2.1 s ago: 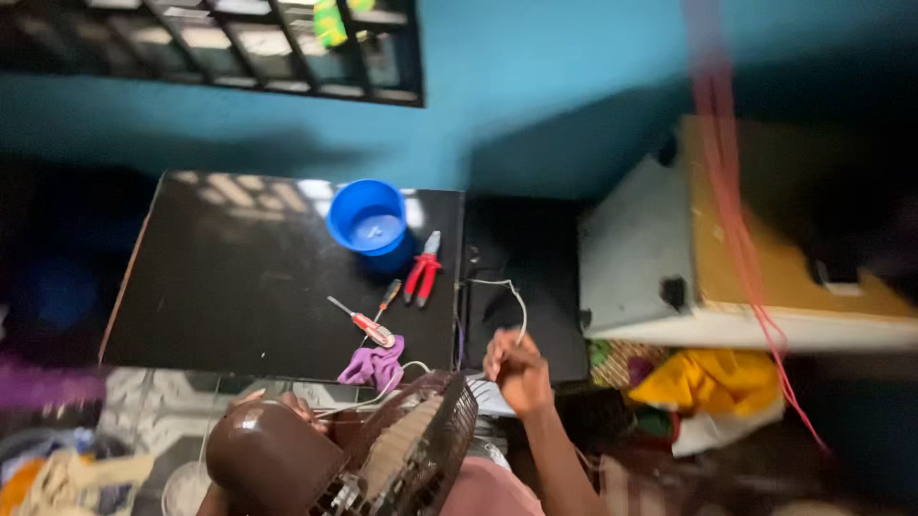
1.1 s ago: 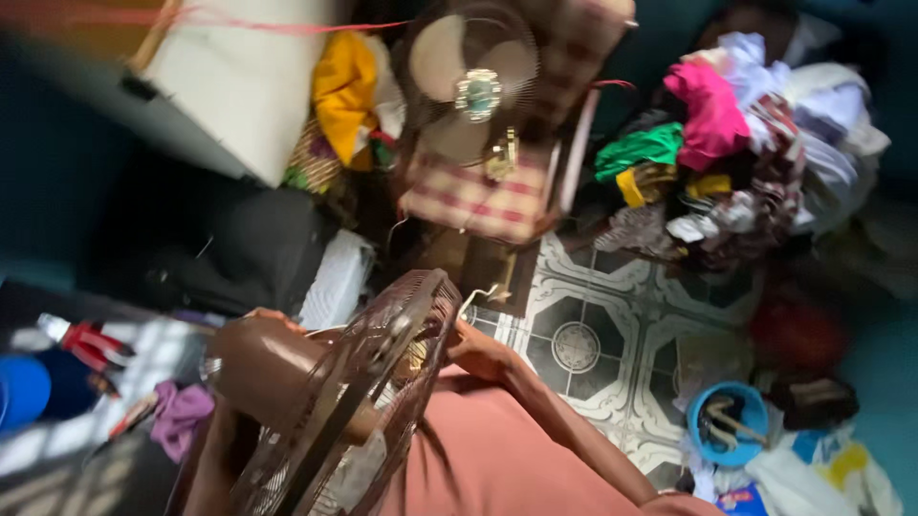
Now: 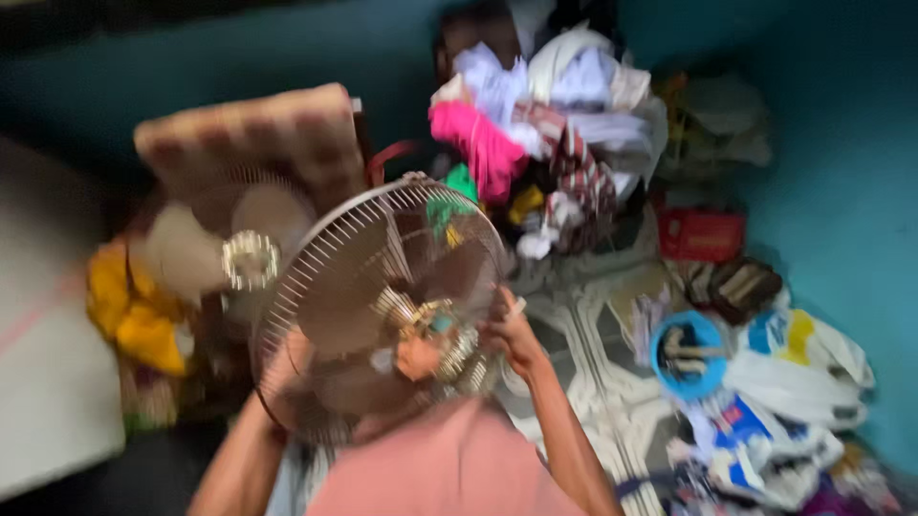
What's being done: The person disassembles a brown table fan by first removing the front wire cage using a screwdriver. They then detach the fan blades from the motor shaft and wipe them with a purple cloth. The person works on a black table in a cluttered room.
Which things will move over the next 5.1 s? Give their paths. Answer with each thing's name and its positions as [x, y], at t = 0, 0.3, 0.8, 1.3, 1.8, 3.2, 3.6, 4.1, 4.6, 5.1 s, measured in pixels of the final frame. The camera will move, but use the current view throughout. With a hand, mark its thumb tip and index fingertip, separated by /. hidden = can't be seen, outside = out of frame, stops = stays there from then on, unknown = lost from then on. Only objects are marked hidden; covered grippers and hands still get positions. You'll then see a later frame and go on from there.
brown table fan with wire cage: [390, 312] [433, 258] [442, 200] [519, 73] [534, 48] [512, 86] [506, 82] [516, 80] stops
left hand: [321, 292]/[369, 311] [382, 217]/[424, 236] [387, 161]/[428, 162] [430, 44]/[470, 48] outside/[478, 3] [447, 129]/[469, 136] [452, 136]/[466, 141] [431, 170]/[440, 176] [235, 276]/[253, 260] [75, 334]/[113, 310]
right hand: [483, 325]/[495, 284] [524, 246]/[530, 213] [527, 149]/[516, 123] [608, 33]/outside outside outside outside [482, 87]/[489, 67] [343, 129]/[323, 152] [251, 191]/[235, 216]

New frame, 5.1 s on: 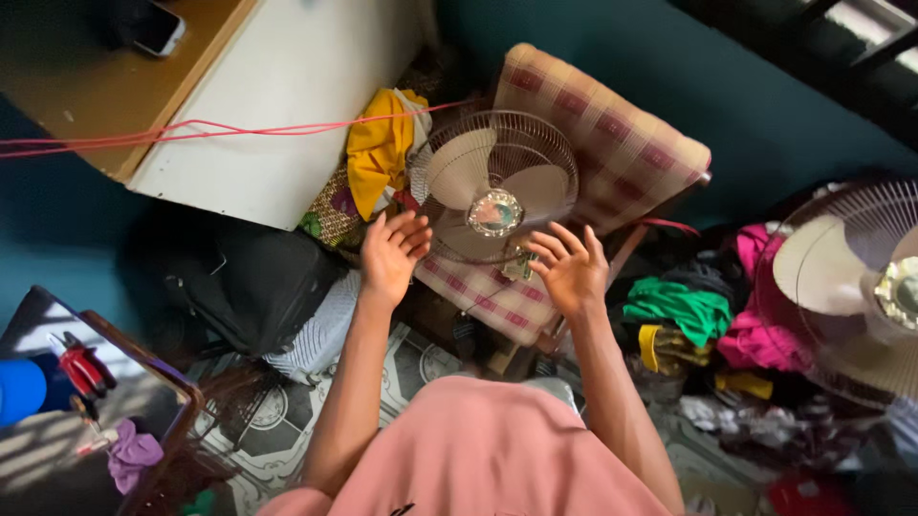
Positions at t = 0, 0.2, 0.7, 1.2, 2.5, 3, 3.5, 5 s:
brown table fan with wire cage: [495, 191] [495, 191] [496, 187] [488, 197] outside outside outside outside
left hand: [381, 216]/[412, 214] [402, 181]/[422, 184] [431, 188]/[403, 181] [425, 202]/[409, 183] outside outside outside outside
right hand: [591, 227]/[551, 222] [562, 205]/[532, 206] [585, 193]/[571, 201] [575, 206]/[557, 200] [425, 473]/[401, 470] outside outside outside

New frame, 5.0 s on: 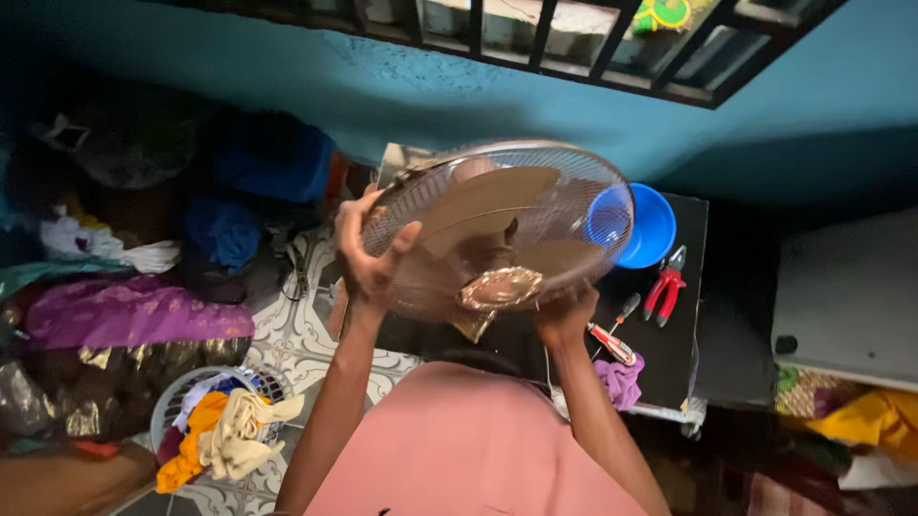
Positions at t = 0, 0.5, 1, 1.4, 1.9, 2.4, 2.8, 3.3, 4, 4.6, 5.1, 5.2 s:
brown table fan with wire cage: [491, 234] [512, 231] [525, 233] [536, 225] [508, 219] [538, 211] [531, 209] [523, 215] [528, 205] [517, 211] [491, 239] [496, 240]
left hand: [418, 230]/[385, 199] [482, 243]/[433, 179] [483, 249]/[436, 189] [535, 290]/[484, 269] [564, 283]/[494, 259] [570, 240]/[540, 181] [552, 257]/[528, 188] [555, 251]/[522, 188] [576, 234]/[542, 164] [501, 139]/[491, 136] [460, 172]/[447, 178] [477, 182]/[467, 181]
right hand: [584, 280]/[565, 272] [571, 279]/[547, 269] [586, 301]/[577, 290] [607, 197]/[593, 179] [551, 187]/[540, 184] [528, 360]/[538, 357] [603, 244]/[597, 255] [541, 154]/[534, 152] [541, 344]/[581, 259] [553, 333]/[575, 248] [572, 330]/[558, 241] [575, 332]/[559, 243]

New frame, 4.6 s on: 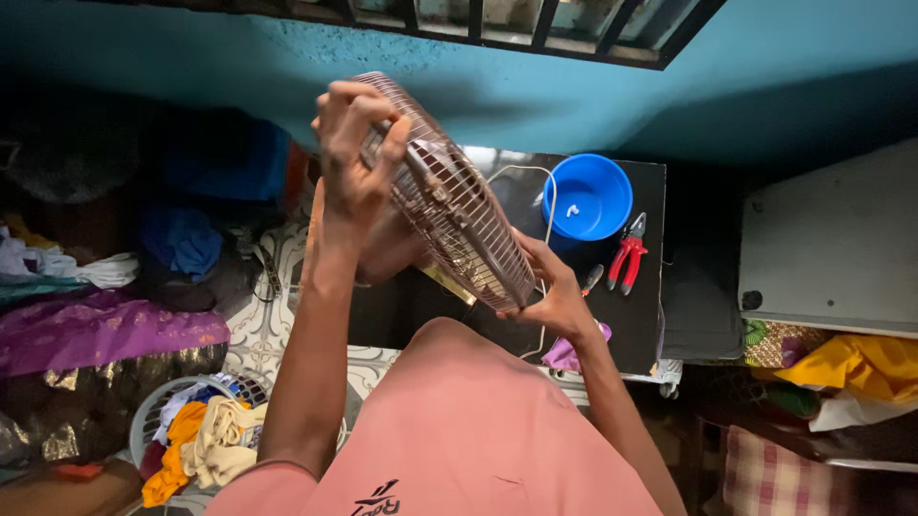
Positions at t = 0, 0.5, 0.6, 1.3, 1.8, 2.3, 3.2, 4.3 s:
brown table fan with wire cage: [442, 198] [416, 231] [421, 232] [488, 224] [506, 213] [477, 214] [425, 241] [418, 236]
screwdriver with red and white flag-pattern handle: [571, 309] [571, 309] [571, 309] [571, 309] [571, 309] [589, 303] [533, 311] [538, 306]
red-handled pliers: [630, 252] [630, 252] [630, 252] [644, 240] [646, 236] [633, 249] stops
left hand: [406, 124]/[398, 122] [363, 164]/[353, 172] [379, 174]/[372, 174] [490, 251]/[475, 241] [507, 244]/[487, 238] [476, 220]/[465, 222] [448, 225]/[449, 206] [441, 222]/[451, 215]
right hand: [498, 319]/[512, 230] [516, 314]/[495, 224] [519, 315]/[496, 225] [625, 250]/[630, 253] [633, 238]/[638, 252] [588, 316]/[596, 309] [542, 322]/[538, 308] [552, 317]/[575, 297]

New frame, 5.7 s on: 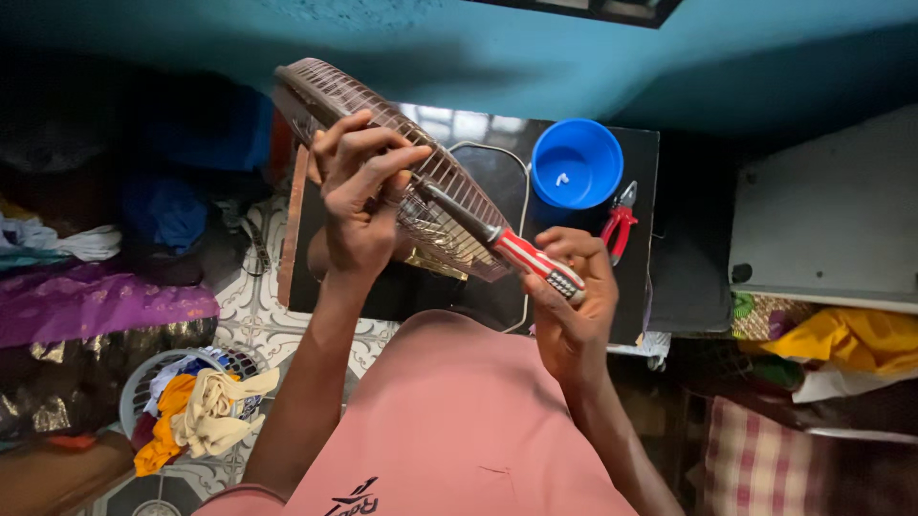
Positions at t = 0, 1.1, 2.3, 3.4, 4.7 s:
brown table fan with wire cage: [402, 178] [391, 177] [389, 178] [389, 185] [361, 183]
left hand: [409, 172]/[423, 151] [411, 177]/[396, 166] [408, 181]/[367, 141] [412, 188]/[361, 138] [404, 190]/[351, 145]
right hand: [542, 270]/[559, 242] [552, 278]/[561, 238] [555, 260]/[532, 245] [539, 273]/[545, 248] [562, 263]/[558, 228]

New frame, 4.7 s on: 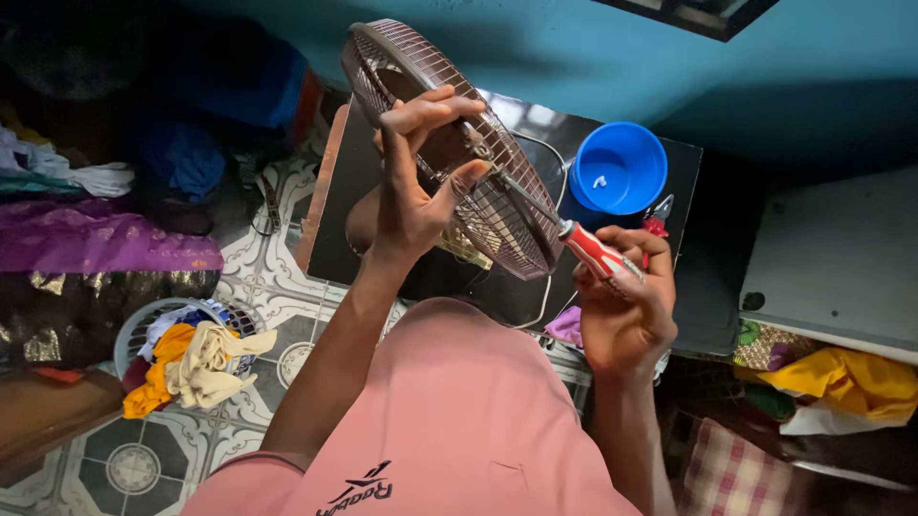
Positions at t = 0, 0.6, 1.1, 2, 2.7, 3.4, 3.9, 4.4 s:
brown table fan with wire cage: [450, 158] [439, 158] [432, 157] [430, 161] [434, 163] [422, 161] [413, 158] [424, 157]
screwdriver with red and white flag-pattern handle: [581, 242] [575, 245] [572, 250] [573, 250] [571, 249] [565, 252] [564, 256] [551, 265]
left hand: [492, 172]/[449, 117] [485, 170]/[441, 119] [485, 170]/[439, 116] [482, 172]/[443, 123] [480, 171]/[441, 157] [476, 172]/[413, 113] [468, 173]/[420, 127] [473, 173]/[473, 160]
right hand: [635, 270]/[630, 234] [637, 259]/[618, 232] [627, 263]/[619, 239] [618, 268]/[622, 238] [629, 274]/[613, 246] [622, 279]/[614, 249] [612, 281]/[610, 253] [577, 295]/[590, 259]

